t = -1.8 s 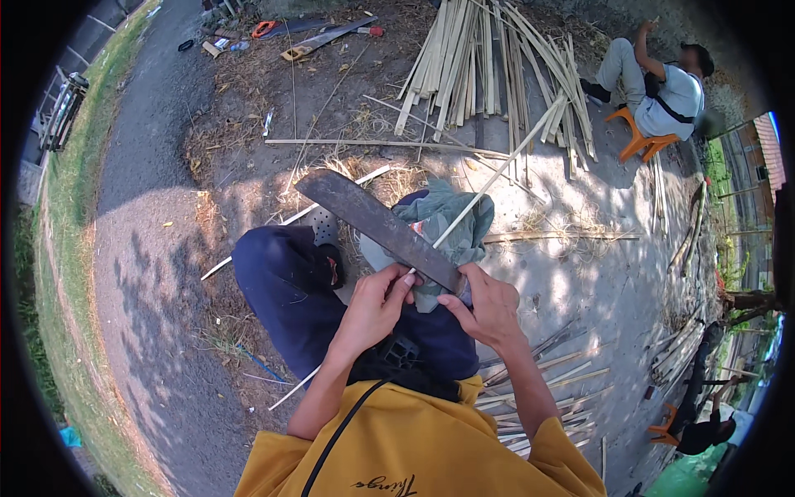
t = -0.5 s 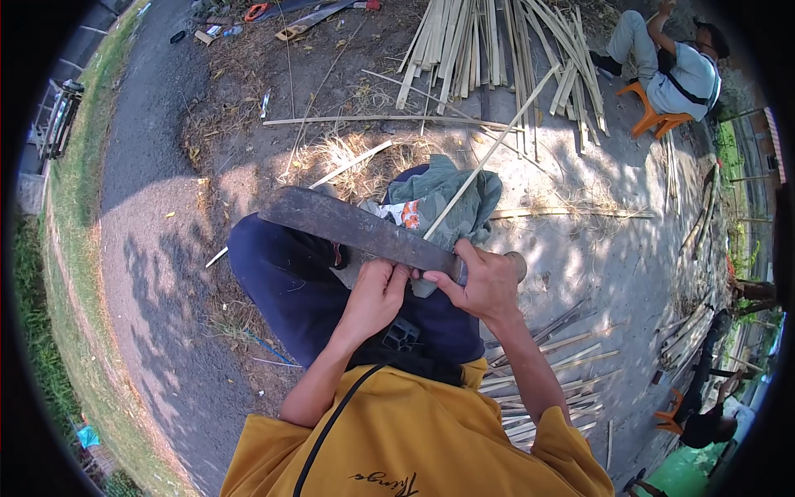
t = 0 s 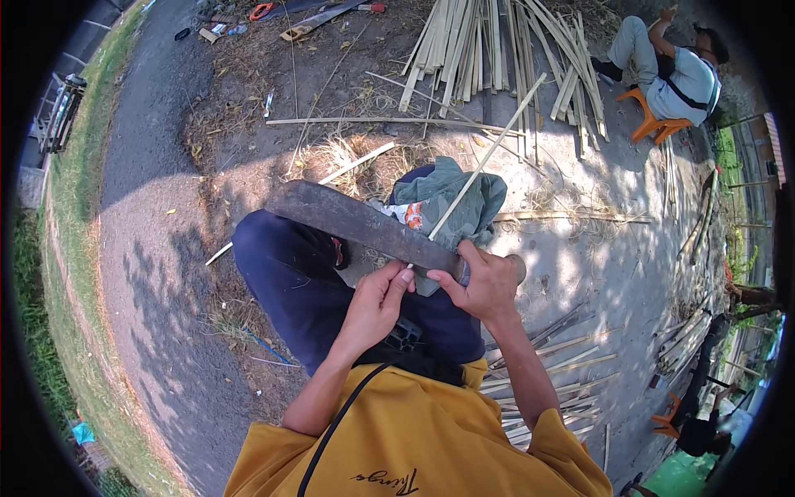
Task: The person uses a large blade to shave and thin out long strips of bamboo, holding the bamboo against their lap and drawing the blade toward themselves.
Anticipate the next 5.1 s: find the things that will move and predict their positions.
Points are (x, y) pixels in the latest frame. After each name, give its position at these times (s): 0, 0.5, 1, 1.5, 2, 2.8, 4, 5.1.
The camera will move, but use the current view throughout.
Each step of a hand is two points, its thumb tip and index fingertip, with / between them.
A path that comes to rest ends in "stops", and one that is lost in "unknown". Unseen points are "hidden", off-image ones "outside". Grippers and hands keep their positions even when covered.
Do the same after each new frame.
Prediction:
large dark machete: (385, 234) (394, 203) (401, 209) (389, 218) (388, 218) (381, 221) (386, 213) (383, 206)
long thin bamboo strip: (412, 263) (401, 281) (396, 273) (426, 244) (420, 250) (398, 282) (403, 266) (396, 287)
left hand: (408, 270)/(407, 285) (376, 315)/(374, 329) (374, 292)/(372, 305) (420, 249)/(421, 266) (417, 249)/(416, 265) (382, 299)/(378, 320) (391, 271)/(388, 298) (394, 287)/(388, 309)
right hand: (427, 272)/(463, 256) (434, 257)/(465, 242) (448, 262)/(474, 249) (427, 256)/(460, 243) (423, 256)/(455, 239) (418, 260)/(450, 244) (433, 257)/(455, 240) (425, 252)/(452, 233)

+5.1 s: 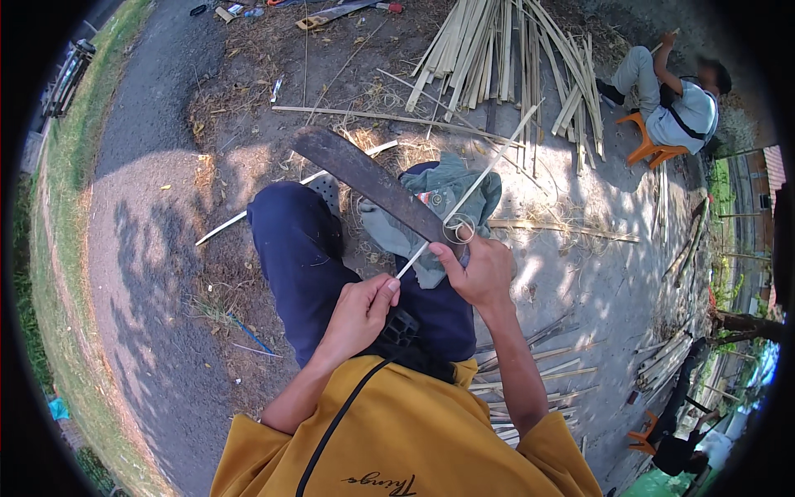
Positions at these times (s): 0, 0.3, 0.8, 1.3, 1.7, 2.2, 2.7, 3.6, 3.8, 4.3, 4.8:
large dark machete: (391, 196) (400, 184) (387, 196) (401, 184) (408, 185) (399, 191) (395, 203) (396, 197) (402, 187) (396, 194) (385, 197)
long thin bamboo strip: (397, 277) (382, 299) (356, 317) (369, 296) (376, 295) (379, 297) (372, 291) (360, 296) (364, 292) (360, 310) (360, 297)
left hand: (396, 276)/(388, 299) (361, 317)/(355, 339) (314, 360)/(314, 375) (412, 261)/(404, 250) (419, 265)/(418, 266) (416, 261)/(415, 265) (418, 254)/(425, 259) (404, 260)/(404, 261) (410, 252)/(412, 256) (399, 274)/(400, 277) (398, 258)/(399, 265)
right hand: (430, 244)/(455, 229) (434, 238)/(457, 225) (427, 244)/(450, 233) (437, 240)/(460, 229) (445, 238)/(466, 235) (437, 244)/(461, 226) (433, 248)/(457, 231) (430, 248)/(455, 228) (434, 245)/(458, 228) (433, 247)/(457, 235) (418, 248)/(448, 241)

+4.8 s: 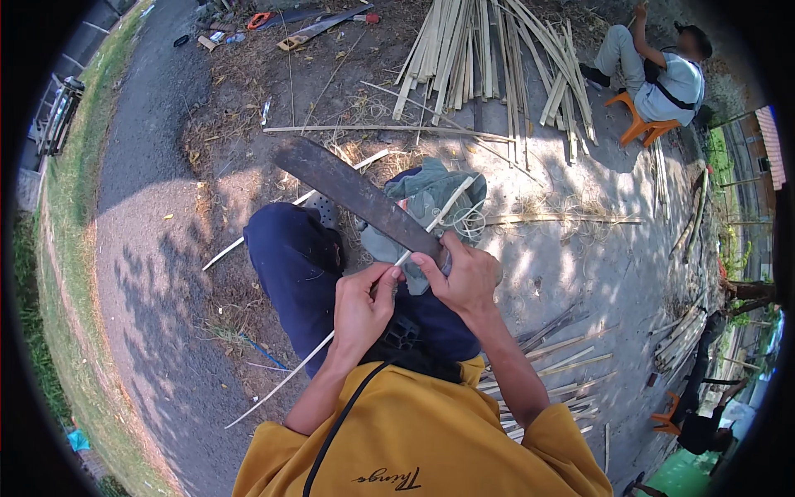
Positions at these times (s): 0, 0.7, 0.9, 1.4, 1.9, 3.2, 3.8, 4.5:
large dark machete: (376, 209) (387, 206) (384, 213) (372, 221) (372, 230) (437, 193) (510, 241) (484, 277)
long thin bamboo strip: (360, 306) (346, 334) (342, 328) (341, 333) (349, 324) (329, 330) (250, 238) (299, 179)
left hand: (393, 265)/(396, 272) (384, 290)/(388, 298) (383, 279)/(384, 285) (383, 288)/(384, 292) (388, 280)/(390, 285) (342, 309)/(350, 319) (329, 226)/(324, 221) (377, 226)/(387, 218)
right hand: (411, 254)/(442, 245) (426, 246)/(453, 241) (422, 248)/(448, 244) (419, 251)/(447, 243) (412, 257)/(441, 246) (473, 240)/(467, 249) (494, 257)/(502, 267) (499, 256)/(505, 251)

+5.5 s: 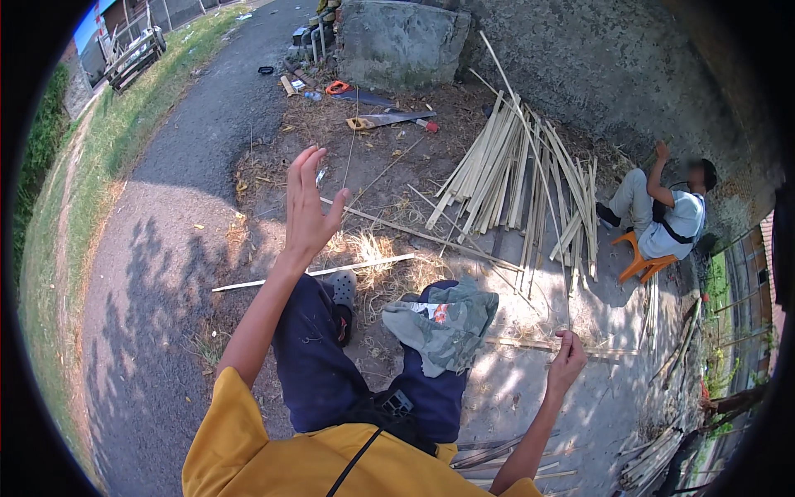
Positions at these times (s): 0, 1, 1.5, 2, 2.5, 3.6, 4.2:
long thin bamboo strip: (544, 184) (410, 235) (430, 252) (461, 216) (451, 226) (463, 212) (460, 172)
left hand: (344, 185)/(323, 147) (358, 201)/(340, 142) (263, 172)/(261, 152) (278, 173)/(247, 178) (257, 159)/(240, 163) (258, 144)/(250, 148) (263, 134)/(259, 139)
right hand: (570, 328)/(558, 331) (569, 325)/(557, 332) (590, 340)/(587, 344) (627, 271)/(596, 275) (603, 298)/(602, 292) (616, 287)/(614, 290) (620, 276)/(616, 278)

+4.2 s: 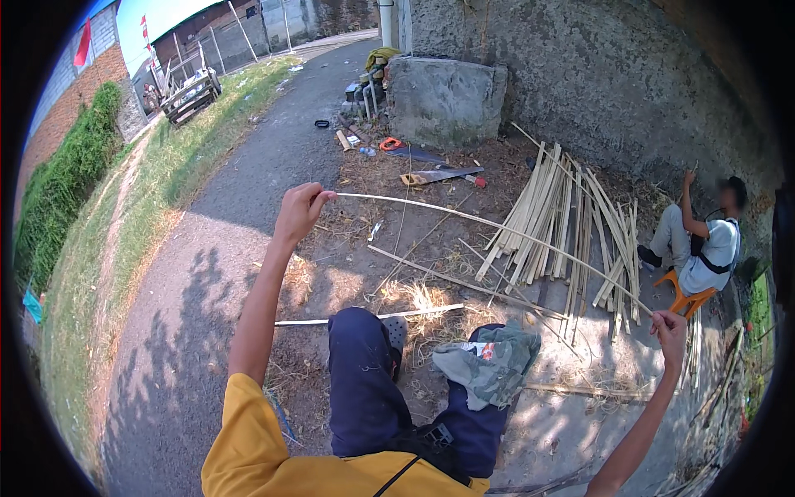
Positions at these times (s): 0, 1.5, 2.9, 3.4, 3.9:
long thin bamboo strip: (503, 227) (510, 259) (499, 258) (495, 253) (489, 257)
left hand: (331, 190)/(327, 194) (514, 262)/(538, 254) (499, 248)/(521, 242) (492, 240)/(515, 233) (486, 231)/(510, 220)
right hand: (654, 313)/(651, 316) (500, 404)/(501, 387) (497, 391)/(497, 393) (500, 393)/(503, 395) (516, 402)/(518, 405)

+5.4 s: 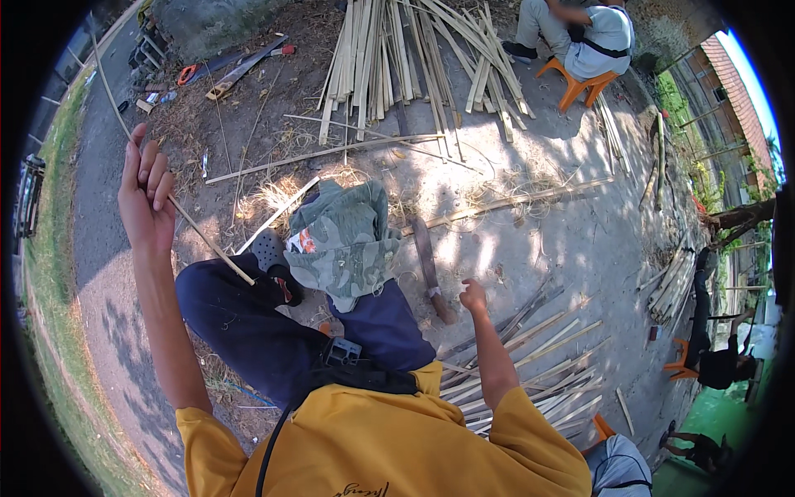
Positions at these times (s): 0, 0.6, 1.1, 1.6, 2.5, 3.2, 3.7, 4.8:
large dark machete: (429, 267) (415, 243) (376, 227) (410, 225) (258, 177) (300, 173) (281, 191) (266, 228)
long thin bamboo strip: (152, 174) (163, 188) (167, 257) (211, 296) (226, 272) (299, 261) (315, 275) (333, 273)
left hand: (130, 143)/(147, 121) (162, 185)/(172, 176) (166, 257)/(176, 248) (243, 269)/(258, 264) (279, 291)/(270, 265) (304, 257)/(303, 252) (320, 275)/(310, 264) (329, 279)/(331, 276)
right hand: (461, 289)/(463, 278) (432, 305)/(449, 296) (438, 280)/(447, 285) (482, 257)/(481, 255) (382, 261)/(395, 249) (396, 262)/(405, 256) (369, 263)/(382, 254) (352, 275)/(374, 257)

